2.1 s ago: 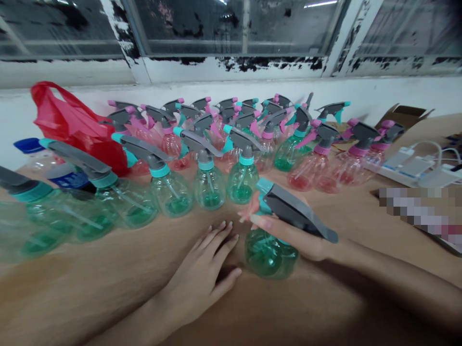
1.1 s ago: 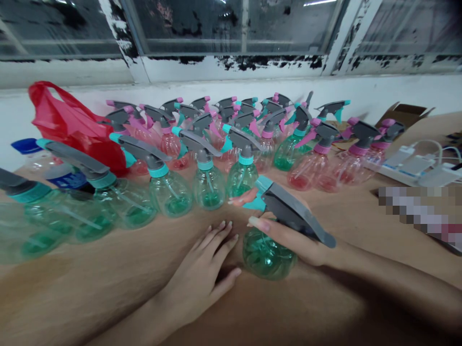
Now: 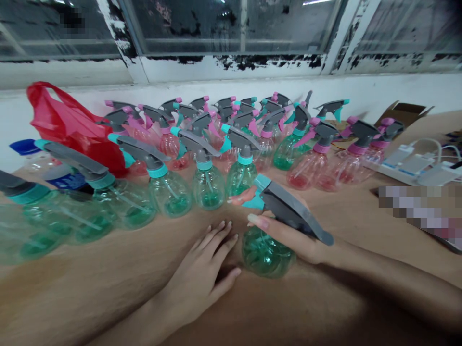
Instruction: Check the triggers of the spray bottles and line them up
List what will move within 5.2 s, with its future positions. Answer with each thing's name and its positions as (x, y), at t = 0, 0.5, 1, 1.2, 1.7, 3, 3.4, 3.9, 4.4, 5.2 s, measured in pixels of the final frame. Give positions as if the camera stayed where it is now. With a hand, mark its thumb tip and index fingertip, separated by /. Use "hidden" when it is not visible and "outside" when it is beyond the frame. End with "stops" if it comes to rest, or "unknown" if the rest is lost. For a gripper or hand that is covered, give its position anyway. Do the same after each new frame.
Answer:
green spray bottle with teal trigger: (271, 236) (271, 237) (271, 236) (272, 236) (272, 236) (272, 242) (291, 202) (277, 169) stops
pink spray bottle with grey head: (311, 162) (311, 162) (311, 162) (311, 162) (311, 162) (311, 162) (311, 162) (311, 162) (311, 162) (347, 146)
left hand: (236, 268)/(238, 237) (237, 268)/(238, 237) (237, 270)/(238, 238) (236, 269)/(237, 237) (236, 269)/(238, 237) (237, 268)/(237, 238) (242, 263)/(241, 237) (281, 245)/(279, 222) (281, 237)/(282, 216) (297, 207)/(299, 197)
right hand: (252, 220)/(241, 207) (252, 222)/(241, 207) (251, 222)/(241, 206) (251, 222)/(240, 206) (252, 225)/(241, 202) (263, 263)/(262, 217) (290, 210)/(293, 188) (274, 172)/(278, 158) (281, 176)/(285, 154) (310, 155)/(318, 143)

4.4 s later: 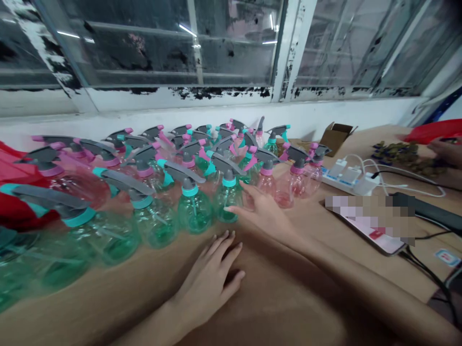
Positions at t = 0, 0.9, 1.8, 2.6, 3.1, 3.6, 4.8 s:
pink spray bottle with grey head: (266, 181) (262, 184) (254, 275) (198, 293) (207, 274) (192, 286) (196, 283)
left hand: (240, 271)/(242, 246) (252, 236)/(256, 223) (244, 318)/(229, 254) outside/(191, 271) (190, 313)/(188, 262) (191, 315)/(191, 263) (193, 316)/(193, 274)
right hand: (230, 207)/(238, 182) (261, 181)/(268, 168) (239, 311)/(260, 261) (129, 308)/(134, 289) (149, 277)/(149, 265) (149, 274)/(168, 279) (161, 270)/(158, 258)

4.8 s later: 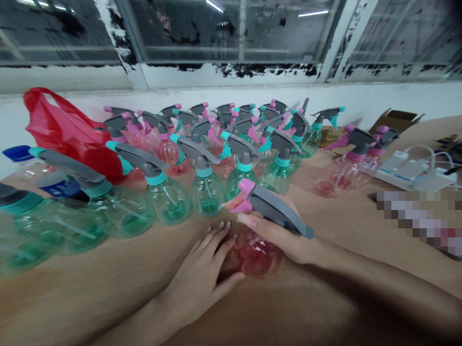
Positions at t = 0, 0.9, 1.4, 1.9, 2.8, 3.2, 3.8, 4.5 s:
right hand: (243, 221)/(235, 212) (239, 222)/(231, 212) (237, 211)/(246, 220) (239, 212)/(237, 208) (239, 211)/(231, 200) (241, 210)/(233, 199) (247, 209)/(246, 212) (249, 210)/(244, 205)

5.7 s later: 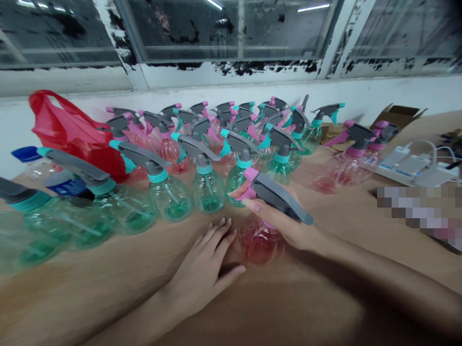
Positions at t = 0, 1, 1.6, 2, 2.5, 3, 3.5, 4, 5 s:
left hand: (242, 267)/(237, 235) (243, 268)/(237, 235) (243, 268)/(237, 235) (243, 269)/(236, 235) (243, 269)/(237, 235) (243, 268)/(237, 234) (243, 268)/(237, 234) (241, 264)/(236, 232) (286, 234)/(290, 220)
right hand: (247, 206)/(242, 200) (246, 201)/(246, 204) (247, 202)/(241, 200) (246, 201)/(242, 200) (246, 203)/(244, 201) (246, 204)/(247, 204) (243, 219)/(246, 177) (259, 225)/(263, 207) unknown

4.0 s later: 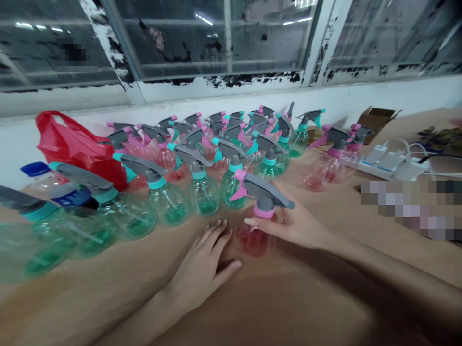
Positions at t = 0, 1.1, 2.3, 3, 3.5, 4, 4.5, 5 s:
pink spray bottle with grey head: (259, 224) hidden (288, 165) stops
pink spray bottle with grey head: (327, 166) (327, 166) (324, 162) (314, 161) (317, 163) (321, 168) (298, 244) (213, 260)
left hand: (236, 262)/(231, 233) (277, 231)/(280, 218) (310, 212)/(309, 199) (310, 213)/(308, 200) (305, 208)/(305, 197) (305, 206)/(309, 199) (308, 281)/(287, 221) (216, 289)/(200, 243)

